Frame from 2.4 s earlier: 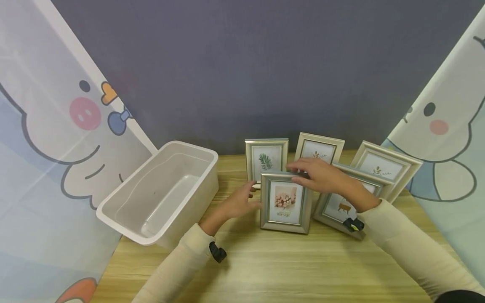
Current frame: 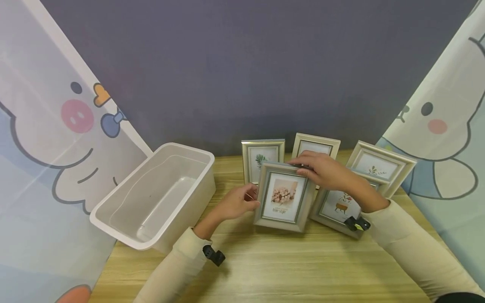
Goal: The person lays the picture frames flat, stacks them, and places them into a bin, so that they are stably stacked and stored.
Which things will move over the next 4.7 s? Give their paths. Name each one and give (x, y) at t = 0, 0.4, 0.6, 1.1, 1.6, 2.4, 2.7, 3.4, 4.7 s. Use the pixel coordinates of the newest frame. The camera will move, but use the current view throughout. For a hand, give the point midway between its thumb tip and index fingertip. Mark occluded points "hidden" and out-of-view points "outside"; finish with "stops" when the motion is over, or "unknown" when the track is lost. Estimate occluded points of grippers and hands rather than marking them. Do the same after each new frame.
silver picture frame with pink flower print: (283, 198) (279, 197) (278, 197) (275, 196) (270, 195) (265, 201) (267, 198) (273, 197) (275, 200)
left hand: (259, 201) (256, 198) (254, 196) (254, 188) (255, 184) (257, 187) (249, 184) (234, 181) (237, 181)
right hand: (294, 168) (298, 173) (300, 176) (303, 182) (303, 199) (293, 207) (299, 207) (313, 208) (315, 211)

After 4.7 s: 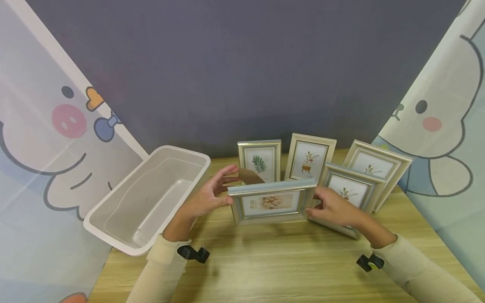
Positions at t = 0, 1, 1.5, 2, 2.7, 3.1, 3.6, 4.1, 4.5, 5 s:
silver picture frame with pink flower print: (271, 202) (270, 198) (267, 201) (267, 208) (269, 226) (271, 234) stops
left hand: (233, 184) (232, 187) (231, 185) (231, 187) (237, 204) (240, 213) stops
right hand: (313, 212) (314, 210) (301, 204) (301, 206) (302, 226) (305, 234) stops

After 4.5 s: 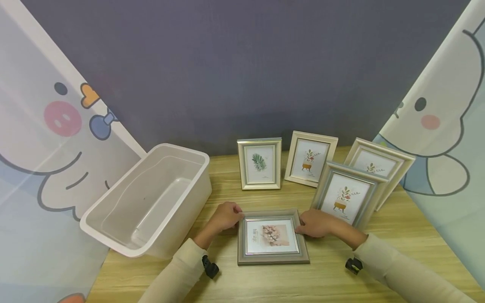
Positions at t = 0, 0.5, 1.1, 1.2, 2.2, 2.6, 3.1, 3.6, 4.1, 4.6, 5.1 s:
silver picture frame with deer print: (344, 199) (344, 199) (344, 199) (344, 199) (343, 201) (344, 202) (344, 203) (344, 202) (347, 200) (342, 198) (330, 197)
left hand: (242, 219) (242, 215) (258, 204) (266, 203) (311, 201) (321, 201) (322, 200) (322, 199) (324, 198) (319, 194) (305, 191)
right hand: (304, 235) (304, 235) (308, 215) (313, 204) (350, 172) (354, 173) (355, 173) (355, 173) (358, 170) (358, 169) (352, 174)

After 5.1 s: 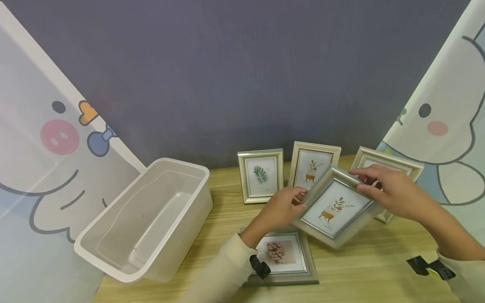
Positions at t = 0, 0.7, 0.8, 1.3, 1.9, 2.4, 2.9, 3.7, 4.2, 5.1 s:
silver picture frame with deer print: (336, 208) (315, 209) (311, 209) (295, 211) (290, 211) (290, 208) (288, 212) stops
left hand: (311, 202) (293, 197) (291, 196) (285, 196) (282, 196) (270, 191) (252, 189) (250, 192) (253, 192) (250, 196)
right hand: (358, 183) (347, 198) (344, 201) (335, 216) (330, 219) stops

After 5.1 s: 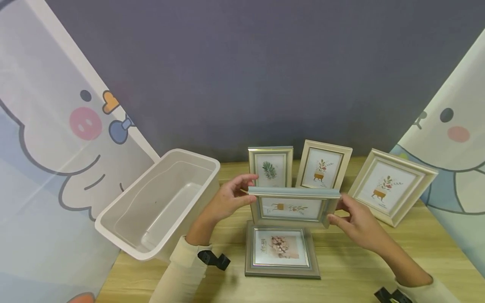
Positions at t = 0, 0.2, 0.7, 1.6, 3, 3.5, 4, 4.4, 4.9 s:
silver picture frame with deer print: (292, 208) (292, 208) (291, 213) (290, 227) (284, 245) stops
left hand: (257, 191) (257, 190) (256, 192) (258, 204) (255, 222) (255, 222) (254, 222) (253, 223) (250, 213)
right hand: (334, 217) (334, 218) (332, 209) (326, 214) (315, 233) (313, 234) (313, 235) (313, 234) (315, 225)

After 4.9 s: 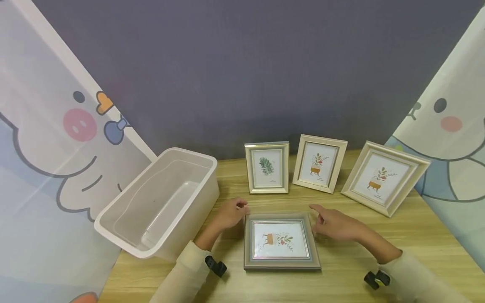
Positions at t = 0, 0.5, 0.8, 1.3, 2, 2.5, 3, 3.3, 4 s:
left hand: (248, 209) (246, 187) (245, 179) (246, 173) (248, 171) stops
right hand: (312, 218) (308, 190) (304, 175) (285, 154) (271, 142) (271, 142) (273, 138) (274, 138) unknown

